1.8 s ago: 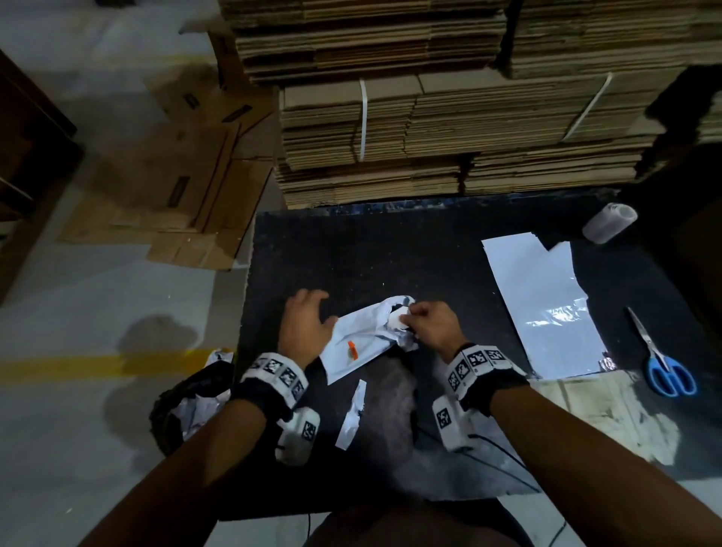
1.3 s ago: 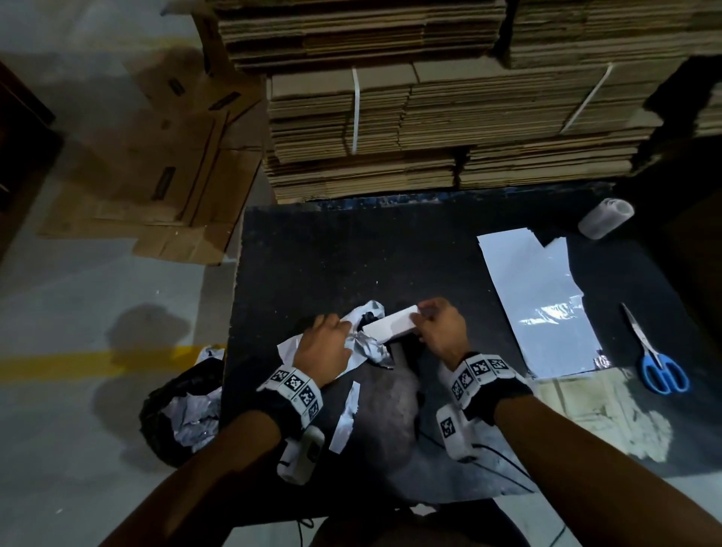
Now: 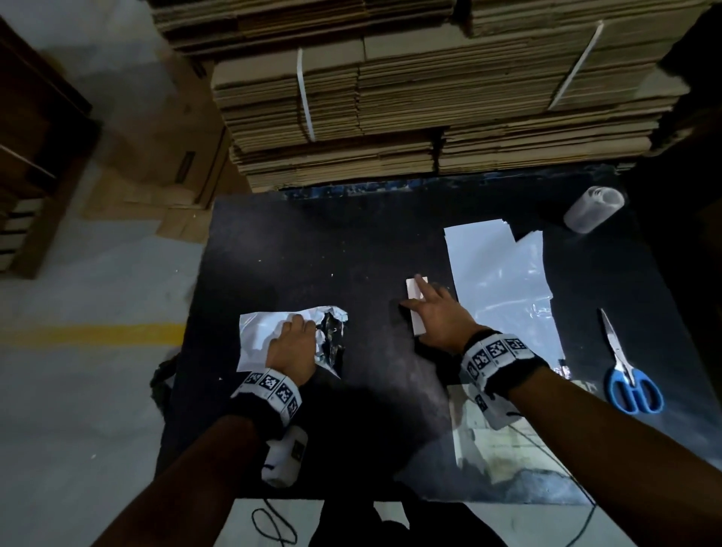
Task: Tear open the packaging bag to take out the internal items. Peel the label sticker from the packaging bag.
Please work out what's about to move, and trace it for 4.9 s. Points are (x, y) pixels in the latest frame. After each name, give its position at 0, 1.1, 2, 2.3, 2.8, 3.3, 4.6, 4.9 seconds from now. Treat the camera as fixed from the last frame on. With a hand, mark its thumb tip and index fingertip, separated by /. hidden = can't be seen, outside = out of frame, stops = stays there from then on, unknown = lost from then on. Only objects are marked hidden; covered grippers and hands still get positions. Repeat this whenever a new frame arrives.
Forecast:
white plastic packaging bag: (288, 332) (288, 326) (264, 305) (256, 309) (244, 309) (222, 322) (285, 336) (286, 343)
left hand: (306, 353)/(310, 326) (264, 342)/(266, 341) (251, 306)/(262, 301) (247, 307)/(265, 303) (233, 316)/(249, 308) (217, 329)/(232, 307) (280, 362)/(284, 347) (265, 357)/(264, 340)
right hand: (419, 335)/(402, 300) (269, 348)/(268, 353) (266, 307)/(264, 309) (264, 311)/(265, 317) (258, 322)/(254, 317) (238, 328)/(240, 320) (300, 371)/(299, 368) (310, 381)/(308, 381)

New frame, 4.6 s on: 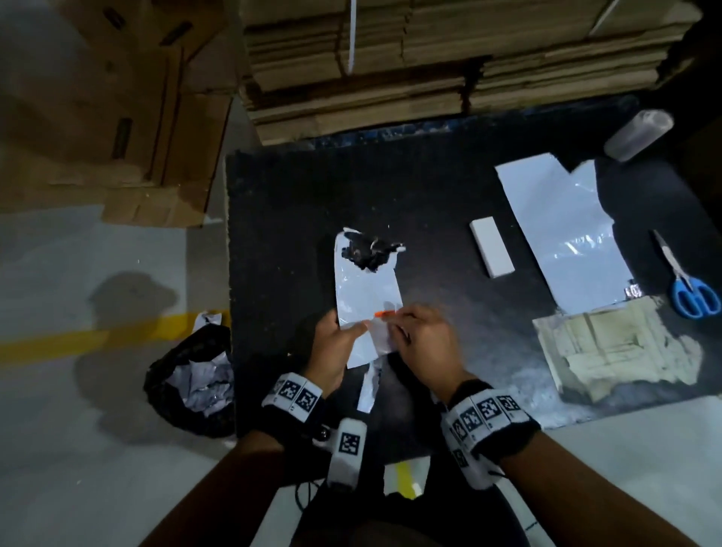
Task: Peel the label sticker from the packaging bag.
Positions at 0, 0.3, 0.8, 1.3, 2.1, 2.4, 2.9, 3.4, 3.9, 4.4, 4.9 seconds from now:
left hand: (369, 322)/(368, 306) (347, 320)/(344, 301) (363, 315)/(373, 306) (358, 316)/(367, 306) (354, 320)/(364, 302) (355, 320)/(363, 302) (354, 322)/(363, 303) (356, 322)/(363, 302) (356, 322)/(362, 303) (355, 323)/(362, 303) (355, 311)/(322, 297)
right hand: (395, 328)/(390, 325) (399, 338)/(396, 338) (386, 317)/(389, 320) (381, 322)/(375, 319) (374, 317)/(372, 316) (375, 318)/(370, 317) (378, 319)/(375, 323) (377, 318)/(375, 320) (380, 322)/(374, 317) (381, 328)/(379, 326) (385, 329)/(380, 325)

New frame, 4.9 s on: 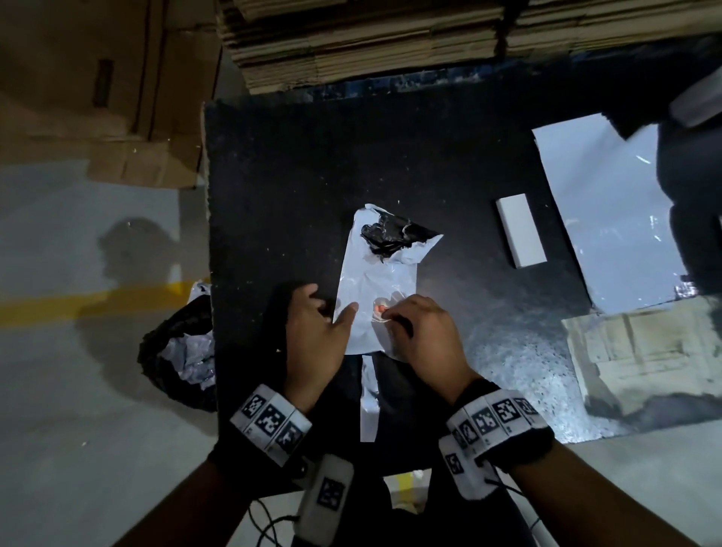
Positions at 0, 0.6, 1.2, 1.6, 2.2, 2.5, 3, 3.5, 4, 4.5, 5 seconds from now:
white plastic packaging bag: (378, 281) (393, 267) (427, 193) (411, 199) (423, 204) (461, 204) (560, 194) (691, 143) outside outside (612, 158)
left hand: (356, 305)/(318, 285) (401, 307)/(414, 302) (456, 250)/(451, 276) (431, 234)/(436, 257) (479, 237)/(422, 269) (473, 247)/(480, 269) (568, 244)/(596, 266) (711, 190)/(672, 242) outside outside/(707, 199) outside/(636, 214)
right hand: (390, 326)/(385, 320) (431, 304)/(421, 292) (478, 263)/(475, 249) (478, 244)/(460, 251) (499, 245)/(471, 261) (545, 257)/(525, 259) (652, 244)/(621, 245) outside outside outside outside/(712, 216)

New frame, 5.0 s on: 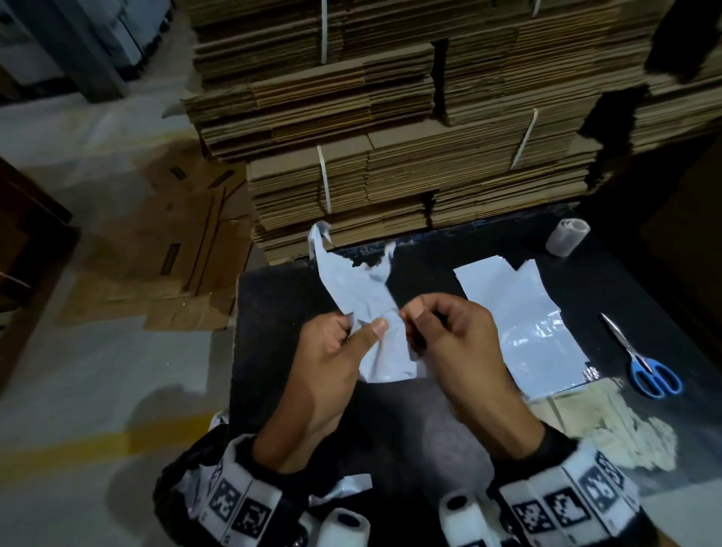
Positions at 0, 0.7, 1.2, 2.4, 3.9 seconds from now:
white plastic packaging bag: (364, 305) (323, 306) (314, 302) stops
left hand: (389, 313)/(390, 322) (347, 331)/(357, 337) (333, 339)/(344, 320) (325, 342)/(339, 325) (330, 323)/(340, 317)
right hand: (415, 304)/(400, 320) (363, 326)/(359, 323) (382, 314)/(363, 324) (355, 327)/(338, 337) (359, 312)/(348, 326)

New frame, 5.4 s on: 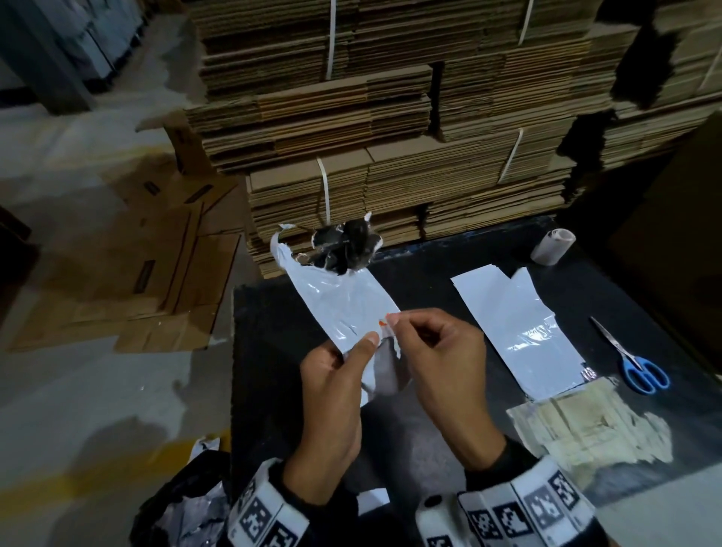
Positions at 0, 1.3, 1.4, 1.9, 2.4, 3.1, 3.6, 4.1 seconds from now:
white plastic packaging bag: (347, 302) (336, 295) (335, 294) (332, 295) (336, 297) (334, 299) (335, 294) (350, 307)
left hand: (376, 332)/(385, 321) (372, 321)/(370, 304) (370, 319)/(366, 302) (367, 318)/(367, 304) (364, 321)/(362, 304) (359, 316)/(356, 298) (369, 318)/(372, 314) (373, 336)/(379, 308)
right hand: (395, 316)/(389, 321) (396, 313)/(388, 319) (398, 314)/(388, 322) (383, 306)/(379, 320) (384, 312)/(380, 327) (380, 307)/(375, 332) (385, 310)/(379, 318) (399, 326)/(392, 341)

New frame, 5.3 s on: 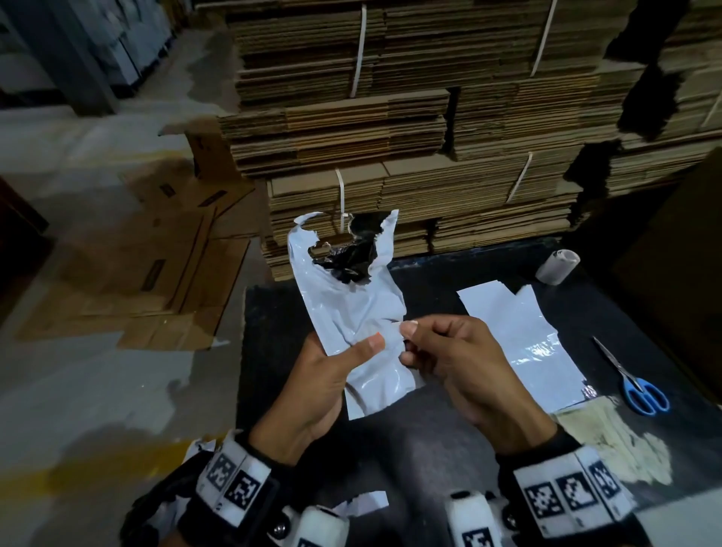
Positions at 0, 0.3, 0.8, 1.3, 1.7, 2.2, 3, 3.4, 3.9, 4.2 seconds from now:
white plastic packaging bag: (355, 310) (356, 309) (347, 307) (351, 301) (349, 294) (346, 292) (335, 291) (350, 290) (366, 377) (389, 381)
left hand: (383, 336)/(379, 301) (381, 337)/(376, 301) (380, 324)/(373, 303) (378, 315)/(379, 294) (375, 312)/(363, 287) (378, 302)/(370, 283) (374, 302)/(367, 294) (350, 298)/(356, 290) (393, 318)/(379, 343) (396, 311)/(388, 338)
right hand: (403, 326)/(399, 342) (406, 323)/(404, 332) (389, 321)/(387, 329) (398, 312)/(389, 318) (390, 310)/(387, 316) (405, 298)/(396, 304) (388, 305)/(385, 311) (411, 294)/(407, 300) (399, 332)/(397, 341) (410, 314)/(406, 322)

